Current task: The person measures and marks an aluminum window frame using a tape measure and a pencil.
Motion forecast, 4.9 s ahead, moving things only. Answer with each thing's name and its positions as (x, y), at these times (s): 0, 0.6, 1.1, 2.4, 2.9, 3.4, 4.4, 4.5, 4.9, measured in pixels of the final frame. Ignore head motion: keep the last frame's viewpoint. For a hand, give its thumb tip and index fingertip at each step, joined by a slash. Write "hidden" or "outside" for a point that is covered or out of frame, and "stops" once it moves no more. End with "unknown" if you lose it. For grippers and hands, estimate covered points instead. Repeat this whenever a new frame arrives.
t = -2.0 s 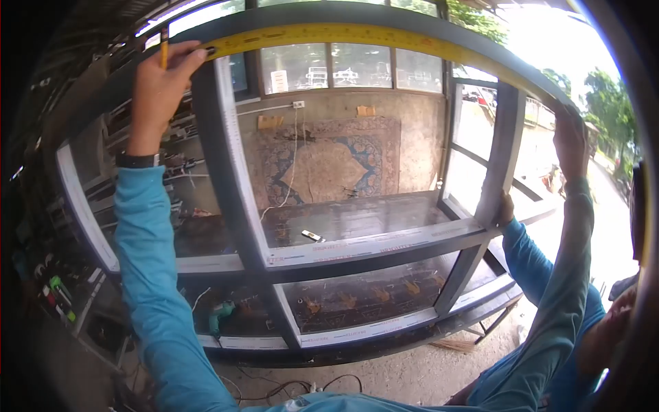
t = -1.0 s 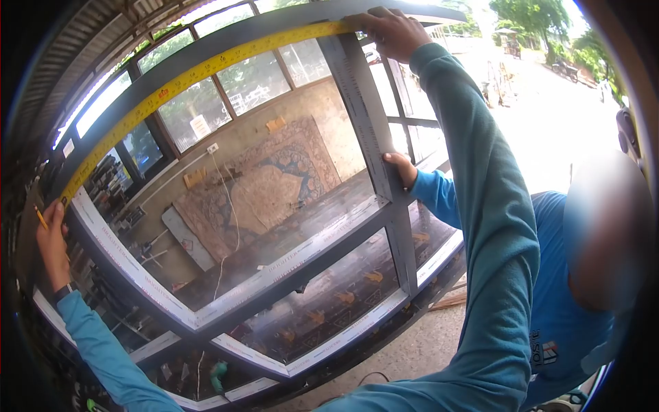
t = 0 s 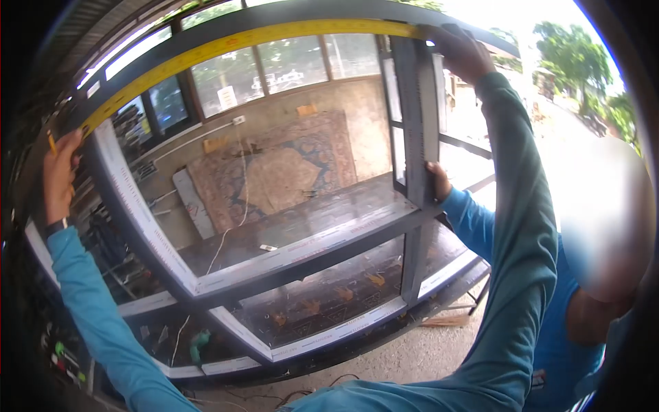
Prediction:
black and orange tape measure with yellow blade: (242, 40) (266, 34) (278, 32) (375, 112) (337, 84) (309, 56) (371, 52) (370, 52) (359, 50)
yellow-orange pencil: (53, 143) (50, 144) (58, 142) (382, 56) (332, 48) (351, 18) hidden hidden hidden
left hand: (78, 133)/(78, 134) (74, 133)/(75, 135) (78, 131)/(77, 124) (396, 69)/(386, 74) (342, 47)/(326, 49) (359, 22)/(340, 15) (390, 20)/(365, 17) (390, 20)/(364, 16) (378, 23)/(360, 18)
right hand: (453, 48)/(426, 29) (450, 49)/(430, 29) (451, 48)/(434, 30) (459, 50)/(445, 46) (508, 55)/(504, 57) (496, 45)/(495, 50) (448, 72)/(443, 69) (440, 53)/(437, 53) (427, 38)/(429, 40)

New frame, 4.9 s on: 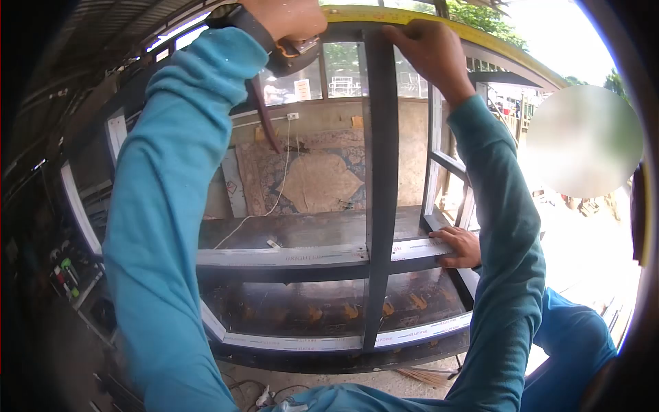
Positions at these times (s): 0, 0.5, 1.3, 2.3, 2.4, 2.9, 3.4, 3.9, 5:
black and orange tape measure with yellow blade: (293, 55) (354, 179) outside outside (222, 411) outside (248, 386) (298, 297) (322, 277)
yellow-orange pencil: hidden hidden hidden hidden hidden hidden (240, 370) (310, 273) (352, 250)
left hand: (311, 20)/(298, 19) (338, 165)/(337, 158) (211, 409)/outside (225, 402)/(230, 404) (230, 398)/(236, 401) (257, 402)/(273, 401) (250, 383)/(257, 371) (321, 277)/(315, 276) (348, 250)/(341, 247)
right hand: (389, 31)/(406, 37) (459, 103)/(463, 97) (155, 345)/(143, 326) (222, 280)/(236, 249) (226, 277)/(247, 245) (265, 408)/(260, 398) (396, 341)/(402, 331) (510, 228)/(514, 225) (516, 229)/(516, 228)

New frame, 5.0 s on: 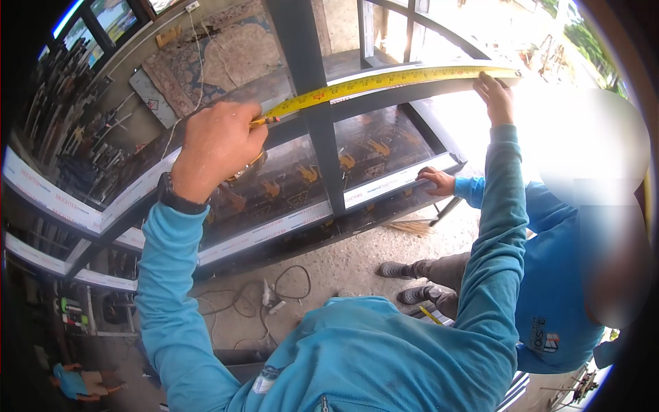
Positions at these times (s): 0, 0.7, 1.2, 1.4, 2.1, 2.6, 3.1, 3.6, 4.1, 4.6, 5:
black and orange tape measure with yellow blade: (245, 165) (141, 250) (80, 293) (100, 272) (114, 266) (118, 321) (106, 314) (93, 296) (90, 276) (94, 262) (93, 253)
yellow-orange pencil: (264, 121) (139, 247) (93, 256) (83, 257) (95, 277) (88, 292) (84, 304) (74, 285) (73, 278) (98, 295) hidden
left hand: (257, 124)/(249, 123) (143, 232)/(140, 231) (79, 274)/(79, 276) (82, 258)/(81, 256) (94, 277)/(92, 271) (104, 309)/(110, 304) (81, 302)/(88, 300) (72, 280)/(77, 279) (72, 274)/(76, 270) (99, 291)/(109, 296) (211, 351)/(213, 356)
right hand: (485, 75)/(483, 73) (472, 99)/(457, 93) (211, 136)/(213, 142) (243, 119)/(244, 120) (183, 133)/(184, 146) (91, 320)/(82, 288) (113, 320)/(101, 302) (109, 283)/(91, 272) (113, 267)/(94, 256) (102, 268)/(88, 253) (98, 261)/(91, 245)

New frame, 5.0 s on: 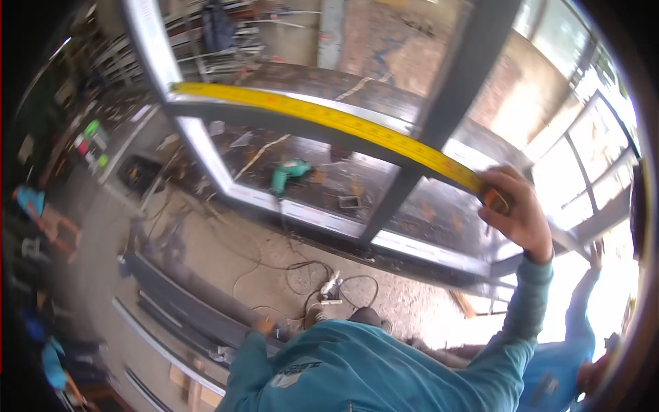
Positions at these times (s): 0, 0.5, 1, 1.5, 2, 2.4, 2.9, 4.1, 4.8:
black and orange tape measure with yellow blade: (495, 200) (496, 199) (494, 200) (493, 199) (495, 199) (494, 198) (472, 270) (389, 173) (376, 172)
yellow-orange pencil: hidden hidden hidden hidden hidden (368, 233) (397, 224) (418, 134) (423, 138)
left hand: (273, 318)/(269, 324) (281, 321)/(277, 326) (288, 317)/(283, 321) (291, 327)/(287, 333) (307, 330)/(301, 333) (385, 238)/(382, 234) (421, 214)/(423, 215) (433, 142)/(404, 136) (422, 142)/(406, 134)
right hand: (487, 213)/(483, 178) (483, 207)/(479, 175) (482, 207)/(480, 176) (483, 207)/(480, 177) (486, 207)/(486, 178) (488, 211)/(488, 180) (464, 289)/(479, 252) (564, 223)/(559, 219) (562, 220)/(558, 215)

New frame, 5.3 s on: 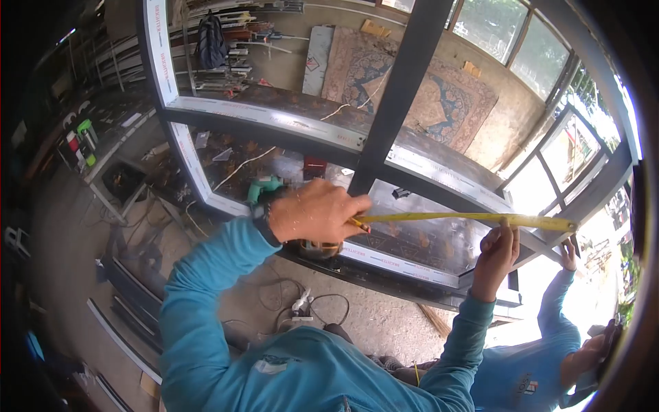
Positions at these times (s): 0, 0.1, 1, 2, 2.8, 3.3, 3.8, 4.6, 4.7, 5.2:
black and orange tape measure with yellow blade: (320, 247) (343, 272) (431, 209) (360, 272) (398, 241) (396, 242) (293, 374) hidden outside outside
yellow-orange pencil: (358, 224) (364, 245) (234, 152) hidden hidden hidden hidden hidden hidden hidden
left hand: (362, 226)/(358, 209) (367, 243)/(364, 233) (243, 123)/(246, 135) (298, 239)/(299, 246) (306, 395)/(305, 398) outside outside outside outside unknown
right hand: (503, 222)/(499, 219) (450, 224)/(449, 214) (427, 221)/(425, 182) (360, 291)/(363, 240) (386, 245)/(401, 237) (385, 244)/(404, 238) (330, 299)/(342, 288) unknown

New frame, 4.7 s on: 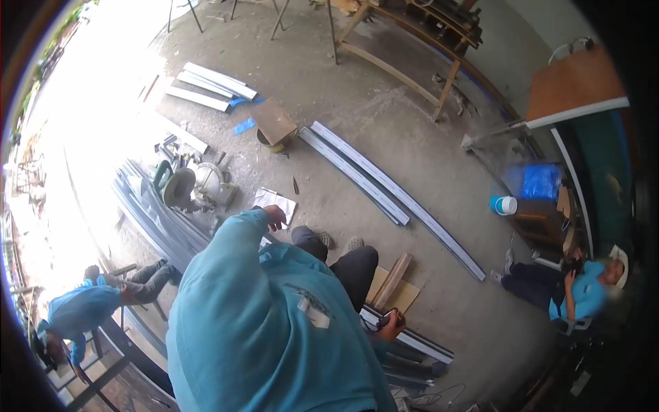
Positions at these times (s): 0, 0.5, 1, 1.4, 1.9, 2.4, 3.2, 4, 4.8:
black and orange tape measure with yellow blade: (389, 321) (418, 257) (376, 126) (350, 92) hidden hidden (170, 112) hidden (205, 204)
yellow-orange pencil: hidden hidden hidden hidden hidden hidden (214, 158) (207, 141) (207, 212)
left hand: (285, 222)/(283, 225) (303, 214)/(299, 216) (248, 233)/(252, 236) (285, 232)/(289, 237) (254, 172)/(259, 176) (135, 279)/(142, 300) (208, 145)/(216, 154) (201, 134)/(208, 138) (202, 210)/(205, 212)
right hand: (394, 312)/(399, 313) (410, 251)/(426, 249) (367, 131)/(380, 115) (344, 102)/(347, 85) (311, 78)/(313, 67) (253, 54)/(253, 51) (170, 112)/(174, 116) (188, 145)/(195, 147) (196, 199)/(202, 200)

